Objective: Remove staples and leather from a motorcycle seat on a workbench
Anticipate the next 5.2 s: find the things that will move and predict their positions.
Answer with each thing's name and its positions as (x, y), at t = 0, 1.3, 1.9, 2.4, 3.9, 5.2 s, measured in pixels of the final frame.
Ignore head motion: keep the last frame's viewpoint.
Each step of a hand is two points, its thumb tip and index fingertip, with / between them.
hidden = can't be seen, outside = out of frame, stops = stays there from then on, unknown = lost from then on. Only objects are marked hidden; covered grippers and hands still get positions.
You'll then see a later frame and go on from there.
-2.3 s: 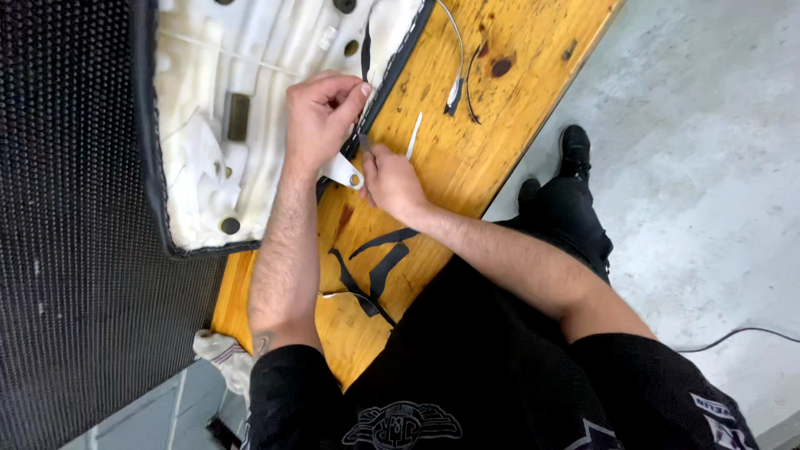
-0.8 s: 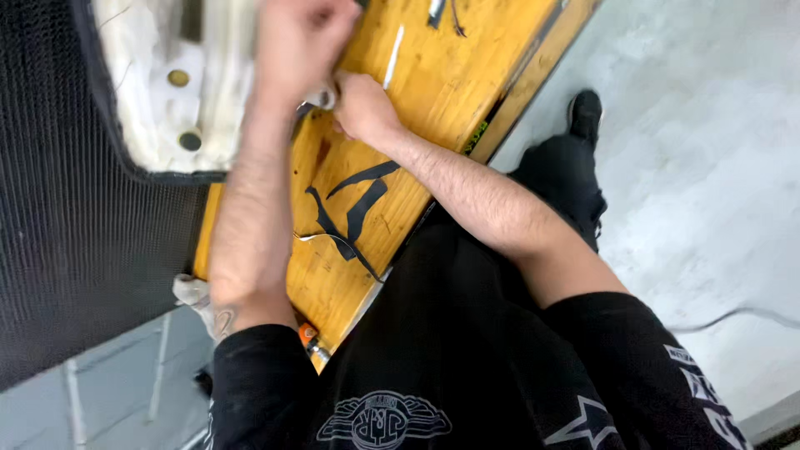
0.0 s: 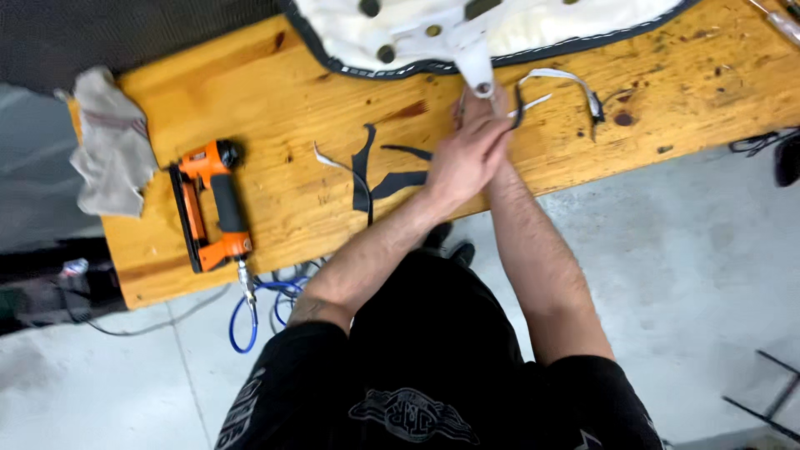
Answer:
silver cutter blade: hidden (462, 88) (460, 82) (455, 80) (444, 76) (429, 76)
left hand: (506, 136)/(512, 126) (538, 123)/(542, 123) (532, 118)/(532, 116) (525, 100)/(528, 93) (526, 117)/(519, 115) (518, 120)/(513, 117)
right hand: (474, 82)/(466, 90) (468, 68)/(457, 75) (468, 67)/(452, 74) (467, 66)/(450, 71) (448, 72)/(435, 76) (434, 70)/(420, 77)

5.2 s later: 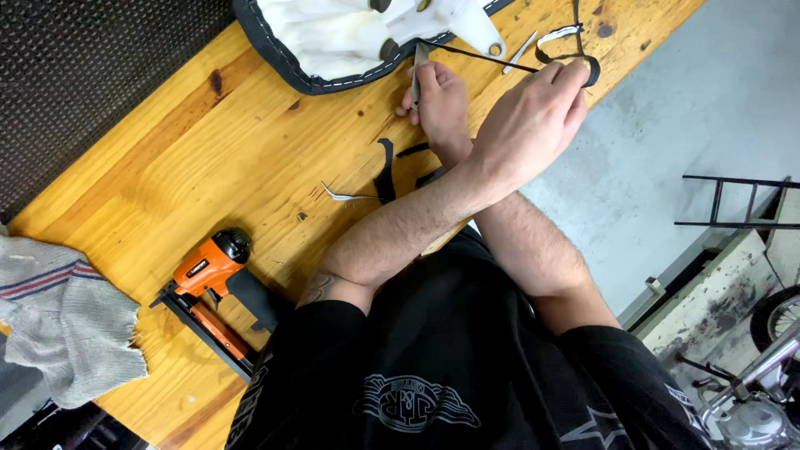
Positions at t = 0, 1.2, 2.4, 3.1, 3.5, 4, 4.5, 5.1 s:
silver cutter blade: (418, 75) (412, 84) (397, 90) (427, 168) (492, 196) (478, 169) (484, 170) (483, 163)
long thin black leather strip with white backing: (585, 67) (597, 71) (612, 83) (494, 125) (503, 119) (463, 115) (463, 115) (496, 120)
left hand: (573, 90)/(575, 90) (585, 96)/(583, 97) (601, 112)/(609, 107) (575, 136)/(568, 135) (512, 104)/(473, 114) (414, 80)/(406, 50) (427, 69)/(410, 53) (453, 121)/(458, 106)
right hand: (422, 66)/(407, 79) (414, 68)/(406, 91) (400, 80)/(394, 107) (427, 158)/(434, 185) (495, 195)/(486, 205) (481, 165)/(469, 170) stops

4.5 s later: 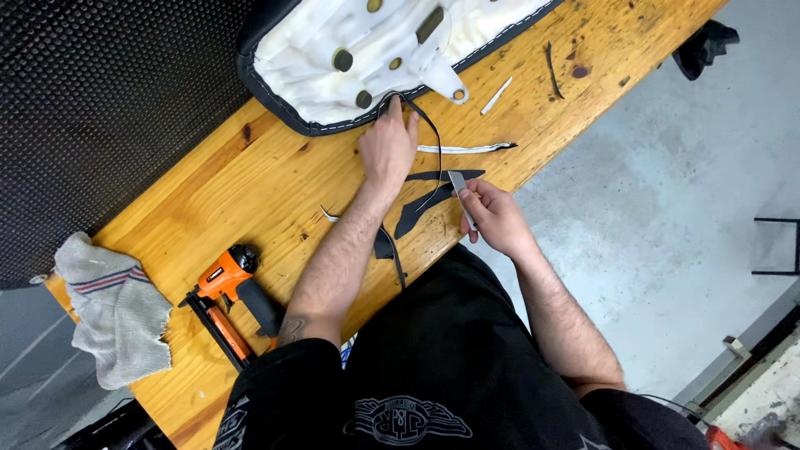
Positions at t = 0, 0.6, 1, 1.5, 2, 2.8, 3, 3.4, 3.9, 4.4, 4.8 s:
silver cutter blade: (461, 196) (457, 189) (464, 194) (472, 197) (494, 189) (562, 168) (505, 175) (412, 150) (401, 114) (378, 135) (354, 144)
long thin black leather strip with white backing: (441, 150) (465, 151) (483, 147) stops
left hand: (413, 114)/(399, 103) (439, 157)/(443, 144) (432, 98)/(430, 100) (469, 125)/(466, 125) (460, 39)/(451, 34) (515, 161)/(508, 166) (462, 156)/(452, 173) (327, 126)/(334, 148) (375, 122)/(373, 109) (318, 127)/(321, 141) (319, 127)/(323, 139)
right hand: (462, 194)/(456, 196) (457, 190)/(450, 192) (465, 195)/(457, 195) (473, 198)/(464, 197) (496, 190)/(484, 195) (563, 175)/(552, 170) (506, 181)/(497, 181) (414, 148)/(408, 155) (405, 115)/(402, 119) (381, 143)/(377, 150) (359, 148)/(356, 156)

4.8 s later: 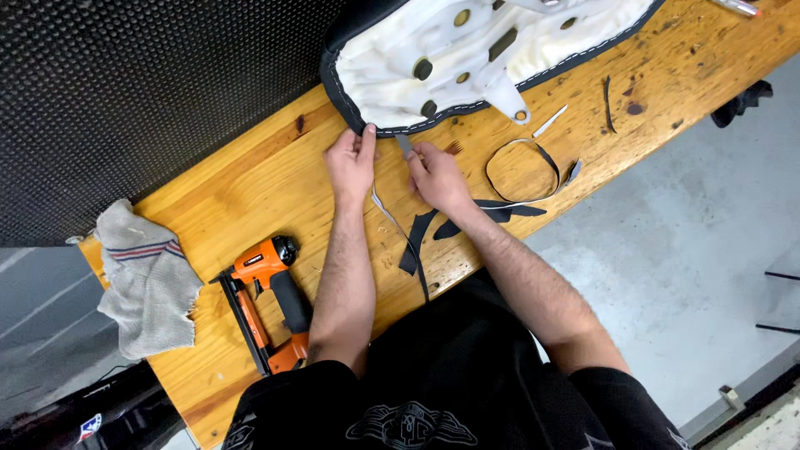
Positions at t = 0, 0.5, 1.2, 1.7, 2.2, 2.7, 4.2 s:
silver cutter blade: (405, 149) (392, 149) (388, 150) (383, 153) (385, 153) (391, 153) (494, 203)
right hand: (410, 154)/(405, 160) (399, 150)/(391, 156) (394, 152)/(387, 158) (396, 151)/(388, 157) (396, 151)/(389, 157) (398, 155)/(393, 161) (462, 199)/(460, 191)

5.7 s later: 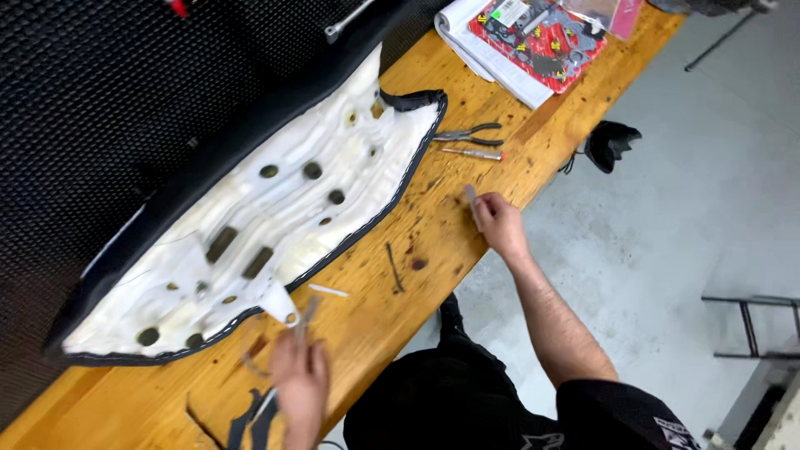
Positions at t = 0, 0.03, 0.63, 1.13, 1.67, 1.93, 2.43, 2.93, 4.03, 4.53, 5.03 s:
black motorcycle seat with white underside: (256, 212) (256, 212) (256, 212) (273, 206) (330, 309) (315, 322) (307, 340) (262, 264) (264, 283) (198, 297) (194, 271)
silver cutter blade: (472, 204) (479, 199) (506, 163) (528, 134) stops
left hand: (317, 347)/(306, 327) (307, 343)/(294, 326) (315, 267)/(299, 267) (307, 193)/(236, 181) (297, 343)/(269, 349) (272, 364)/(245, 369) (240, 436)/outside (159, 330)/(147, 311) (168, 348)/(146, 342) outside outside
right hand: (476, 203)/(474, 208) (484, 197)/(481, 203) (516, 107)/(523, 101) (450, 86)/(458, 104) (492, 111)/(484, 106) (494, 122)/(488, 101) (497, 112)/(470, 101) (473, 171)/(454, 158) (479, 177)/(464, 157) (486, 235)/(468, 180) (472, 223)/(463, 162)

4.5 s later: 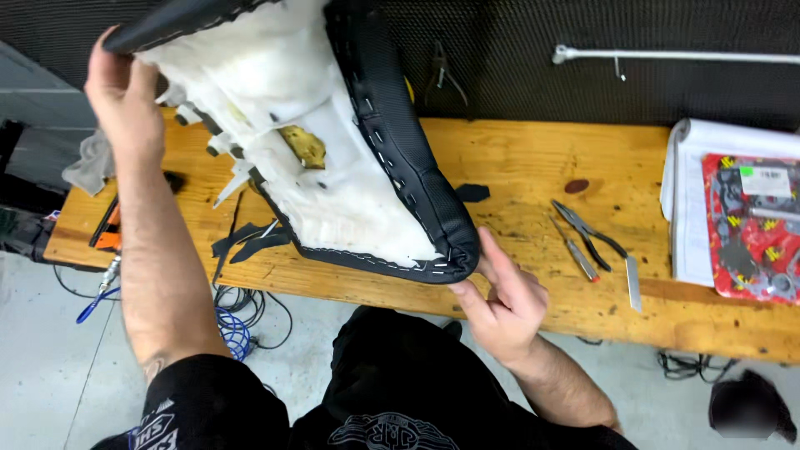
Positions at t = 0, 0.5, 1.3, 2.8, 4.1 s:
black motorcycle seat with white underside: (300, 138) (309, 120) (359, 117) (315, 208) (288, 208)
left hand: (148, 64)/(133, 32) (159, 34)/(145, 16) (153, 161)/(181, 139) (174, 248)/(143, 250) (154, 236)/(166, 234)
right hand: (453, 282)/(488, 235) (454, 264)/(495, 218) (579, 182)/(576, 136) (550, 193)/(554, 188) (532, 214)/(542, 235)

